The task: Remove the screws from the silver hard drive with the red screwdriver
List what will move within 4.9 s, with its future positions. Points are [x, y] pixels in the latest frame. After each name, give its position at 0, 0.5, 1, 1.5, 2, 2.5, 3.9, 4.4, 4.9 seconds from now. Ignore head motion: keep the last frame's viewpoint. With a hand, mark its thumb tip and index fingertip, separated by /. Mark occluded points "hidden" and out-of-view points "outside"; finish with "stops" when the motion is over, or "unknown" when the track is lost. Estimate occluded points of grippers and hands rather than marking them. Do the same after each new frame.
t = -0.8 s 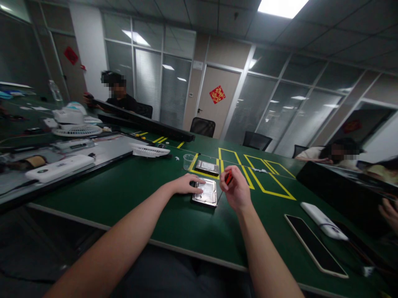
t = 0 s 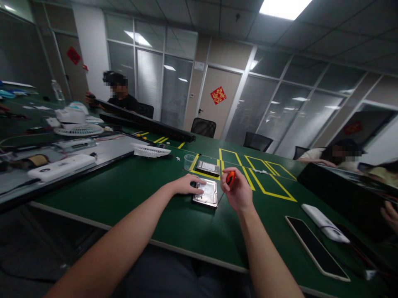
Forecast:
right hand: [235, 170]/[227, 172] [231, 171]/[229, 174] [230, 172]/[231, 176] [232, 171]/[229, 176] [236, 170]/[227, 173] [230, 172]/[230, 175] [233, 172]/[232, 179] [236, 170]/[228, 175] [233, 172]/[232, 179]

